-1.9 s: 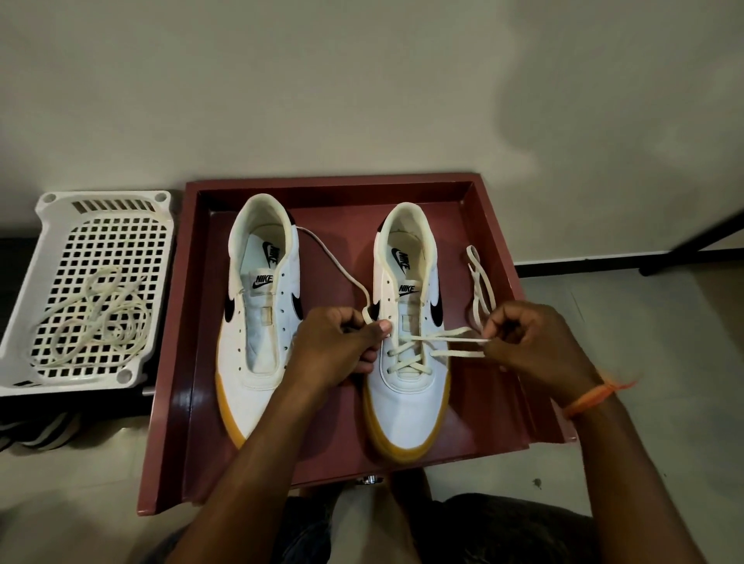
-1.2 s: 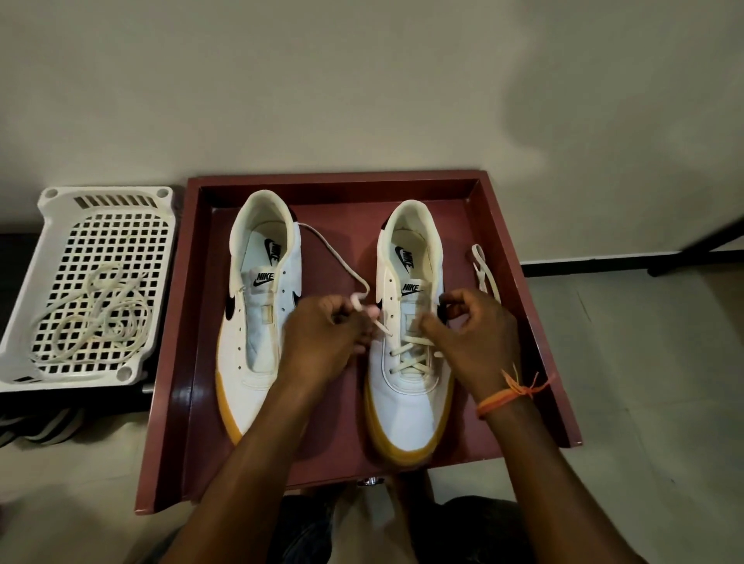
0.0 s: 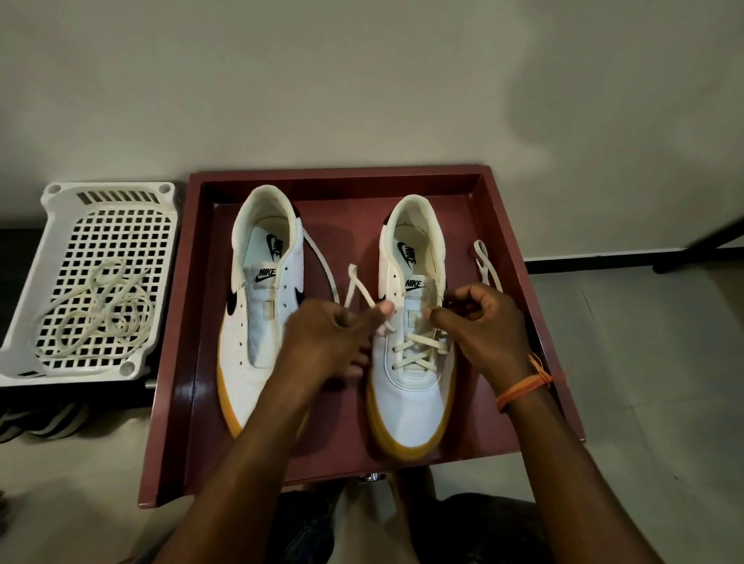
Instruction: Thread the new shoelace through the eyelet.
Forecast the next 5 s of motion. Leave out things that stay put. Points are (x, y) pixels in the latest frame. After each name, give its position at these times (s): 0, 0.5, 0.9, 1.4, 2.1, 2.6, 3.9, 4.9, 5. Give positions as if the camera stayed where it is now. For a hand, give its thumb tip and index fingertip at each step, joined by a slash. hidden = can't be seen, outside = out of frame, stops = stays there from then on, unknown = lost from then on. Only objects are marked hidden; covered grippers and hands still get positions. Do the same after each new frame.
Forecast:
white shoelace: (407, 341) (393, 330) (409, 341) (447, 391) hidden outside (400, 334) (397, 331) (389, 326)
left hand: (391, 303)/(371, 336) (360, 275)/(353, 298) (384, 295)/(385, 324) (572, 383)/(573, 316) (676, 223)/(692, 302) (595, 364)/(577, 412) (381, 305)/(389, 294) (366, 287)/(375, 286) (337, 266)/(345, 268)
right hand: (427, 309)/(440, 300) (426, 315)/(440, 313) (457, 327)/(460, 320) (639, 311)/(610, 309) unknown

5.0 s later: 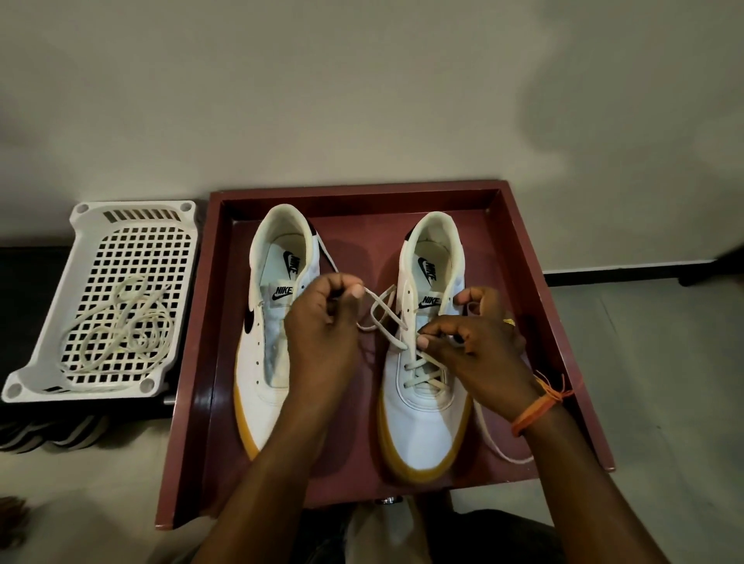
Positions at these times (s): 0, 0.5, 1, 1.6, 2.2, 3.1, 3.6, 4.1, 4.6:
white shoelace: (407, 347) (429, 350) (422, 345) (409, 340) (419, 347) (407, 332) (405, 330) (419, 343) (420, 350)
left hand: (354, 285)/(362, 288) (415, 318)/(402, 331) (390, 293)/(378, 309) (375, 286)/(370, 309) (410, 312)/(390, 331) (380, 293)/(377, 317) (358, 285)/(362, 299) (415, 318)/(404, 333) (423, 324)/(400, 339)
right hand: (412, 338)/(411, 338) (460, 314)/(437, 277) (464, 317)/(429, 282) (433, 322)/(426, 296) (440, 322)/(432, 292) (441, 321)/(431, 293) (445, 327)/(434, 297) (455, 324)/(440, 288) (453, 327)/(436, 290)

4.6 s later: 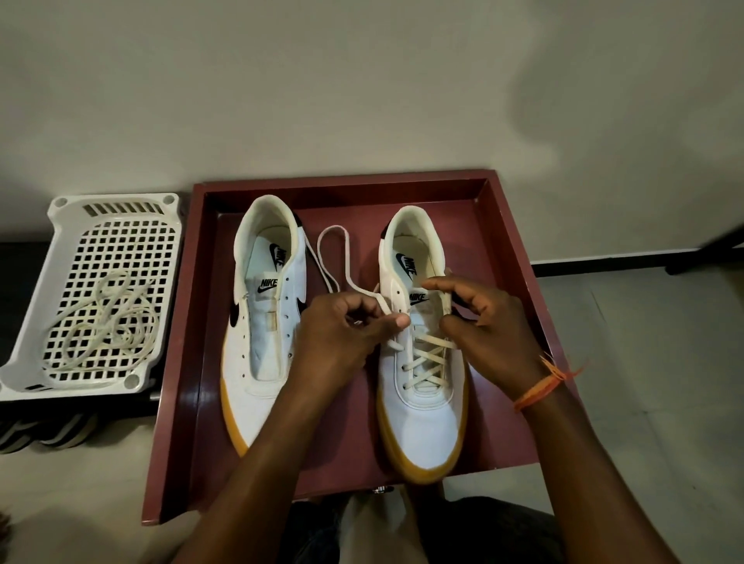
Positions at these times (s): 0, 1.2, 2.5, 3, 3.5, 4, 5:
white shoelace: (407, 340) (411, 344) (470, 360) (426, 317) (418, 344) (393, 410) (416, 370)
left hand: (410, 314)/(388, 329) (399, 310)/(396, 328) (420, 394)/(413, 394) (327, 318)/(323, 315) (292, 335)/(300, 325) (456, 310)/(471, 297) (431, 313)/(435, 318)
right hand: (440, 317)/(423, 280) (427, 300)/(429, 279) (653, 243)/(643, 246) (610, 266)/(603, 267) (615, 225)/(614, 282) (417, 385)/(412, 376) (455, 314)/(449, 301)

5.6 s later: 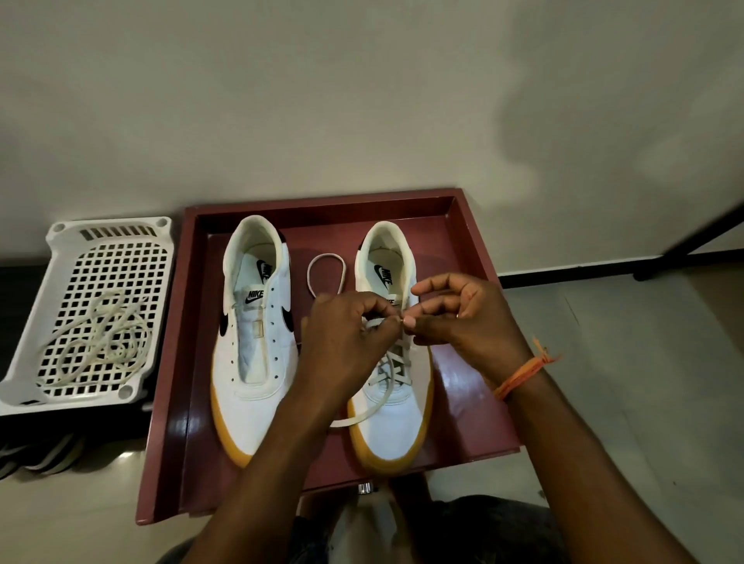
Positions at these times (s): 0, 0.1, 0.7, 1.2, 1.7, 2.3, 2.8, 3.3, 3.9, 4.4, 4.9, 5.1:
white shoelace: (391, 363) (395, 362) (399, 362) (397, 366) (401, 356) (392, 341) (393, 341) (389, 342) (390, 345) (398, 338) (419, 358) (409, 363)
left hand: (402, 311)/(404, 317) (392, 314)/(391, 316) (401, 320)/(407, 322) (405, 323)/(401, 324) (406, 325)/(405, 333) (351, 301)/(384, 289) (326, 320)/(383, 283) (328, 314)/(379, 284) (359, 302)/(386, 282) (368, 317)/(363, 275) (383, 340)/(392, 333) (385, 356)/(402, 345)
right hand: (409, 320)/(414, 294) (416, 315)/(419, 292) (421, 334)/(420, 323) (420, 334)/(420, 334) (436, 307)/(446, 290) (468, 300)/(472, 293) (454, 314)/(461, 314) (415, 335)/(426, 337) (412, 327)/(420, 333) (442, 315)/(449, 324) (395, 377)/(381, 326) (364, 424)/(368, 314)

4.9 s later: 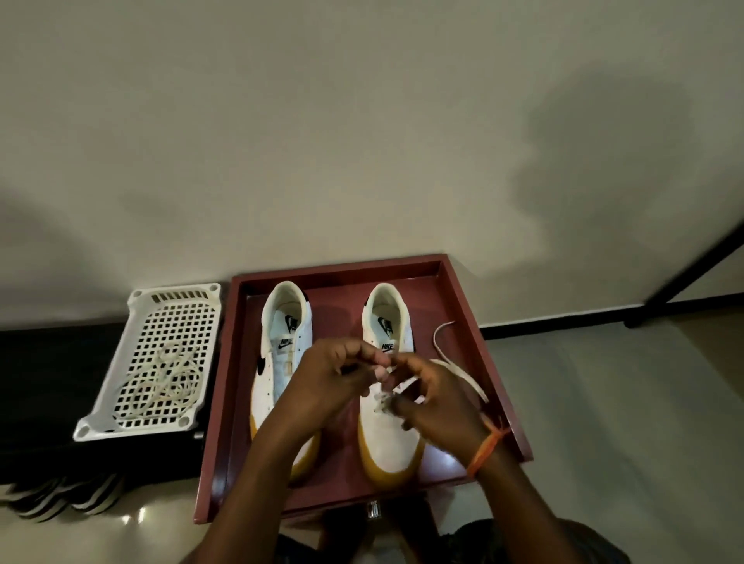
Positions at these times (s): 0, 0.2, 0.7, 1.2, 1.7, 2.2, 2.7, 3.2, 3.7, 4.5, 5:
white shoelace: (407, 381) (395, 379) (371, 428) (370, 363) (374, 371) (386, 384) (381, 382) (390, 378) (403, 371) (400, 375) (397, 371)
left hand: (380, 368)/(386, 363) (379, 374)/(390, 366) (361, 360)/(404, 328) (309, 378)/(311, 382) (341, 392)/(329, 405) (394, 338)/(388, 325) (384, 347)/(391, 344) (379, 348)/(378, 344) (393, 344)/(398, 351) (401, 351)/(396, 351) (397, 347)/(401, 349)
right hand: (391, 398)/(379, 359) (366, 423)/(368, 347) (378, 385)/(388, 314) (468, 301)/(437, 290) (421, 331)/(405, 327) (396, 325)/(378, 326) (392, 345)/(386, 339) (432, 330)/(428, 332) (415, 348)/(412, 350) (413, 352)/(411, 353) (428, 335)/(431, 333)

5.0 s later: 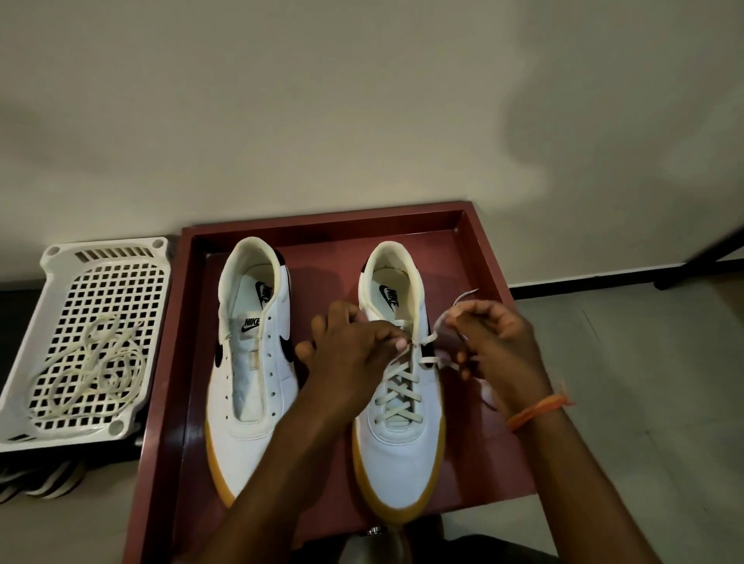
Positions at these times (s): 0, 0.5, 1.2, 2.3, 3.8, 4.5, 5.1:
white shoelace: (406, 366) (395, 364) (393, 367) (394, 365) (416, 355) (467, 356) outside
left hand: (407, 335)/(413, 338) (333, 345)/(381, 315) (378, 330)/(397, 319) (344, 330)/(389, 318) (340, 329)/(382, 324) (432, 393)/(448, 347) (710, 337)/outside
right hand: (450, 316)/(454, 314) (476, 314)/(473, 320) (421, 343)/(421, 342) (417, 345)/(417, 317) (463, 314)/(466, 327) (485, 370)/(493, 327) outside

